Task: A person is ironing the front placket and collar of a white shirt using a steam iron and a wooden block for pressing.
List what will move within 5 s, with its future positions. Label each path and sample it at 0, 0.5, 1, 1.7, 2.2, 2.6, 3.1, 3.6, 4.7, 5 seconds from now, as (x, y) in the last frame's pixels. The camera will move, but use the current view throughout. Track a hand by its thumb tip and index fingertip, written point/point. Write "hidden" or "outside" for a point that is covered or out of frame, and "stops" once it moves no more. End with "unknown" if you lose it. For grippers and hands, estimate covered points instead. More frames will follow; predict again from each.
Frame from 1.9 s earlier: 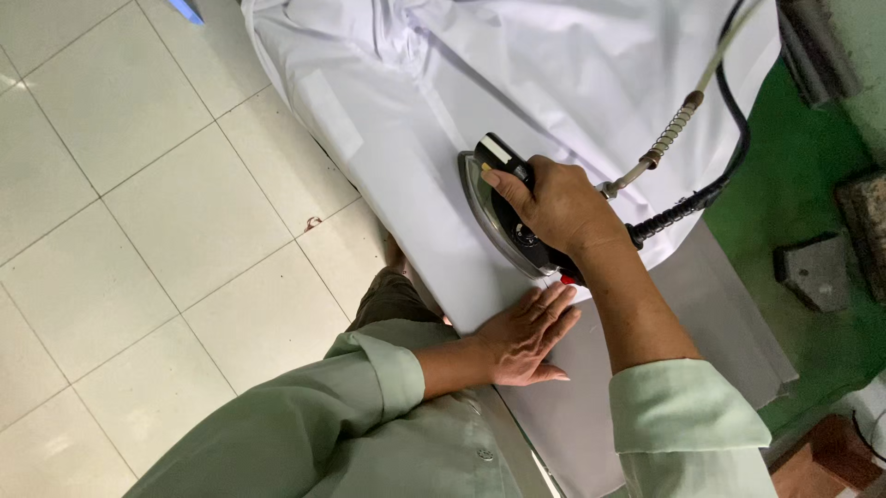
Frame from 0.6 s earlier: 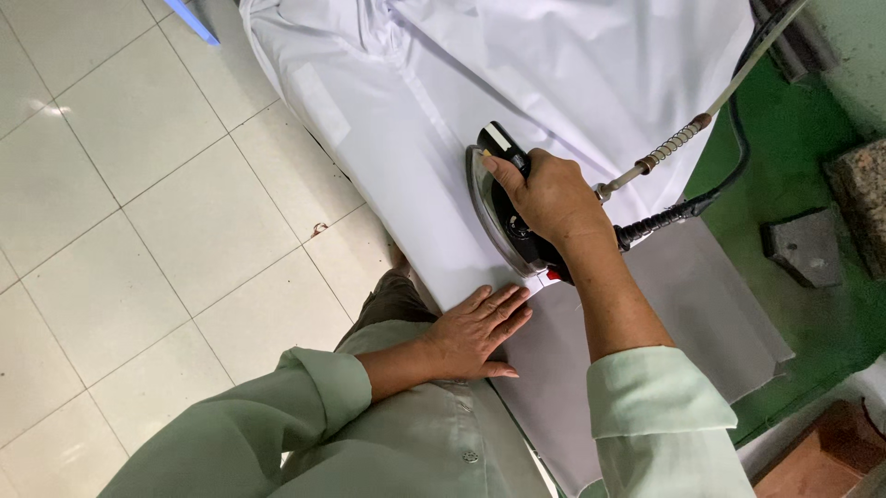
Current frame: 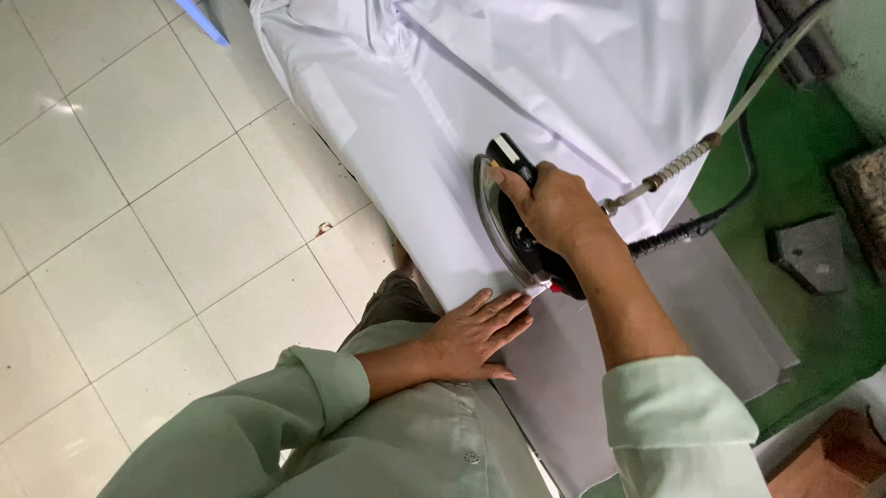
black and silver steam iron: (530, 221) (546, 257) (556, 268) (526, 262) (509, 250) (510, 213) (468, 154) (443, 111) (448, 117) (476, 157)
left hand: (514, 380)/(533, 318) (495, 317)/(508, 276) (494, 295)/(487, 235) (465, 263)/(448, 206) (436, 186)/(426, 141) (415, 127)/(385, 82) (405, 97)/(413, 41) (398, 89)/(405, 26) (414, 67)/(415, 35) (428, 94)/(419, 43)
right hand: (497, 165)/(531, 196) (538, 191)/(563, 228) (563, 202)/(577, 242) (496, 236)/(527, 251) (477, 225)/(511, 239) (489, 176)/(523, 200) (436, 106)/(478, 145) (410, 46)/(455, 94) (423, 44)/(466, 95) (461, 94)/(495, 139)

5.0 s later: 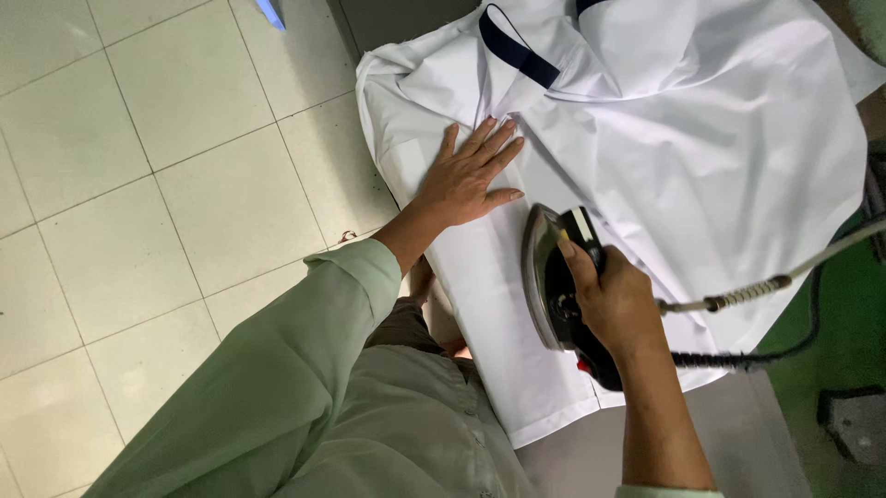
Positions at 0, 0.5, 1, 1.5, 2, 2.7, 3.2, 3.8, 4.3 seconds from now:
black and silver steam iron: (572, 290) (612, 328) (605, 346) (496, 273) (483, 210) (532, 359) (506, 242) (539, 250) (552, 237)
left hand: (521, 193)/(521, 139) (518, 194)/(520, 141) (519, 194)/(520, 139) (454, 177)/(462, 146) (430, 149)/(450, 137) (477, 197)/(470, 149) (449, 160)/(448, 129) (491, 193)/(511, 156) (488, 182)/(496, 137)
right hand: (574, 234)/(590, 269) (625, 272)/(624, 316) (609, 304)/(617, 342) (472, 218)/(498, 251) (449, 150)/(485, 187) (520, 336)/(541, 357) (484, 189)/(514, 222) (533, 195)/(555, 232) (533, 176)/(561, 218)

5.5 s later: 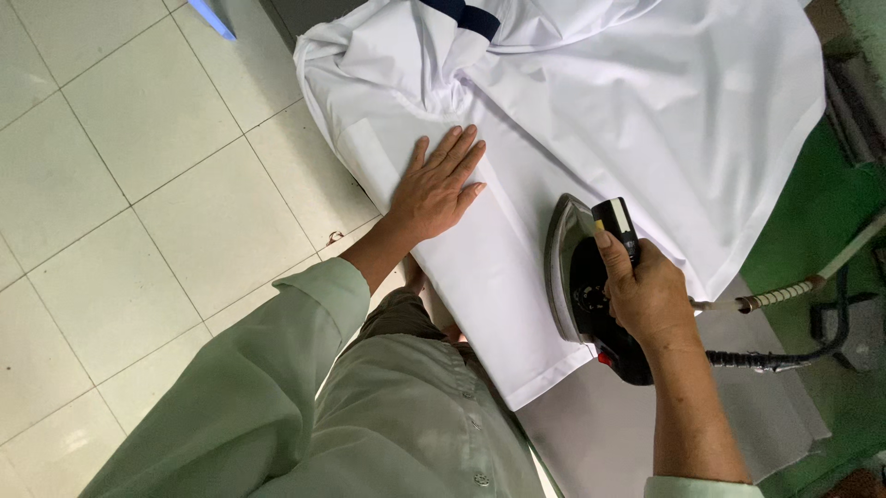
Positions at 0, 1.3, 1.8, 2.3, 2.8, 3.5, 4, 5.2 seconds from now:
black and silver steam iron: (597, 286) (492, 304) (492, 306) (464, 220) (465, 221) (538, 293) (604, 306) (600, 286)
left hand: (481, 186)/(483, 145) (459, 175)/(468, 132) (461, 176)/(466, 131) (423, 153)/(432, 118) (430, 158)/(442, 114) (461, 183)/(463, 140) (460, 183)/(461, 139) (593, 444)/(618, 392)
right hand: (605, 226)/(610, 274) (460, 271)/(484, 295) (459, 283)/(486, 304) (439, 160)/(467, 198) (433, 156)/(462, 198) (532, 246)/(549, 274) (631, 254)/(626, 292) (578, 240)/(600, 256)

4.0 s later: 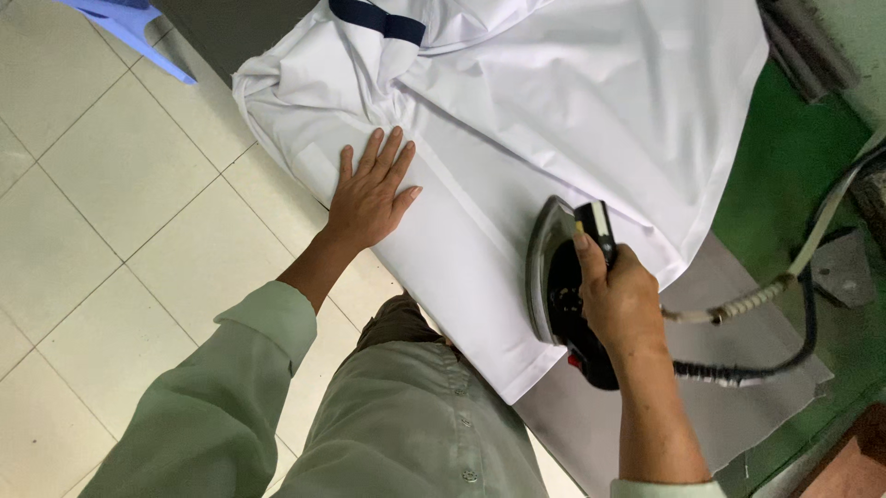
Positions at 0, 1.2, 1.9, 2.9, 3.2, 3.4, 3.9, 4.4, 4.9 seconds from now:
black and silver steam iron: (576, 288) (566, 269) (584, 294) (614, 301) (619, 311) (617, 317) (542, 282) (536, 293) (581, 306)
left hand: (418, 190)/(412, 146) (592, 426)/(607, 370) (565, 407)/(567, 347) (566, 407)/(572, 348) (565, 407)/(572, 350) (561, 418)/(570, 358) (462, 265)/(473, 248) (484, 237)/(521, 196) (511, 258)/(556, 230)
right hand: (591, 232)/(598, 269) (532, 228)/(563, 239) (555, 263)/(584, 264) (599, 256)/(621, 270) (603, 270)/(623, 283) (598, 280)/(620, 292) (523, 232)/(537, 266) (579, 258)/(551, 297) (647, 276)/(606, 293)

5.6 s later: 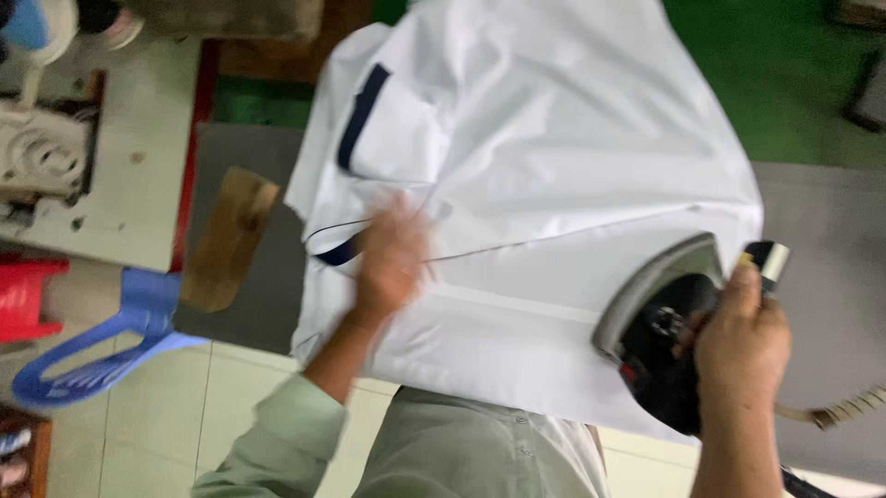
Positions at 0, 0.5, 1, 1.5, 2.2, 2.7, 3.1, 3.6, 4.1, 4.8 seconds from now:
black and silver steam iron: (682, 332) (688, 339) (693, 340) (733, 356) (798, 388) (817, 440) (645, 429) (680, 444) (727, 446) (670, 373)
wooden pressing block: (228, 239) (246, 210) (506, 337) (602, 339) (689, 349) (724, 345) (516, 312) (504, 313) (551, 322) (468, 326)
left hand: (413, 247)/(414, 220) (273, 202)/(233, 162) (531, 297)/(529, 265) (638, 329)/(648, 283) (720, 329)/(727, 281) (755, 355)/(790, 294) (550, 321)/(571, 276) (534, 318)/(545, 271) (581, 330)/(597, 284) (496, 313)/(489, 267)
right hand: (749, 266)/(703, 320) (769, 278)/(722, 319) (738, 274)/(724, 318) (768, 298)/(771, 330) (814, 333)/(811, 352) (859, 388)/(844, 423) (586, 423)/(613, 423) (654, 406)/(673, 413) (751, 404)/(748, 443) (614, 368)/(638, 358)

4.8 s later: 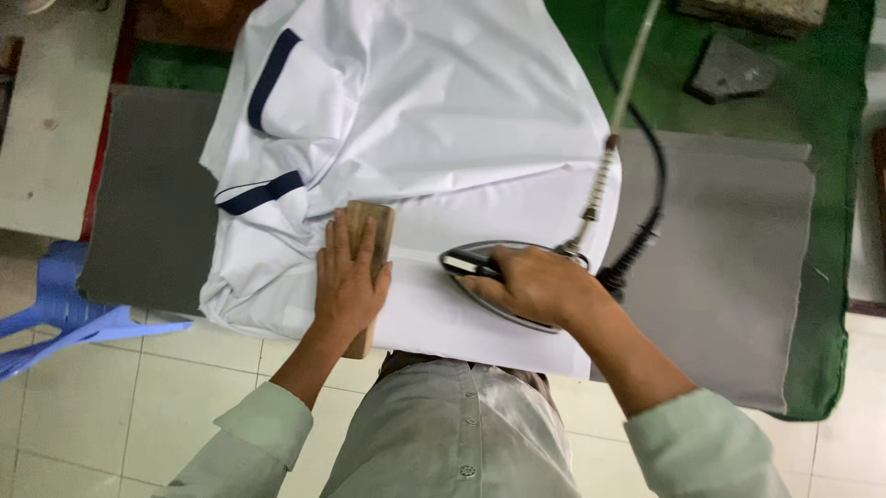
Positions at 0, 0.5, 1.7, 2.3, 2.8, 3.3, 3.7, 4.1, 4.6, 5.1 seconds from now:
black and silver steam iron: (515, 284) (453, 262) (459, 261) (459, 262) (486, 274) (444, 332) (467, 341) (484, 303) (523, 245) (523, 244)
wooden pressing block: (360, 278) (343, 265) (337, 279) (337, 279) (337, 279) (337, 279) (348, 275) stops
left hand: (388, 265)/(373, 219) (395, 272)/(377, 246) (476, 285)/(475, 261) (483, 288)/(470, 262) (452, 337)/(431, 297) (368, 334)/(366, 302) (376, 288)/(345, 256) (373, 289)/(346, 257) (551, 381)/(565, 338) (564, 384)/(571, 331)
right hand: (463, 280)/(495, 279) (408, 231)/(443, 248) (405, 238)/(448, 249) (403, 239)/(445, 248) (462, 281)/(488, 260) (396, 359)/(434, 334) (429, 359)/(473, 349) (439, 315)/(486, 296) (505, 248)/(529, 225) (504, 251)/(528, 223)

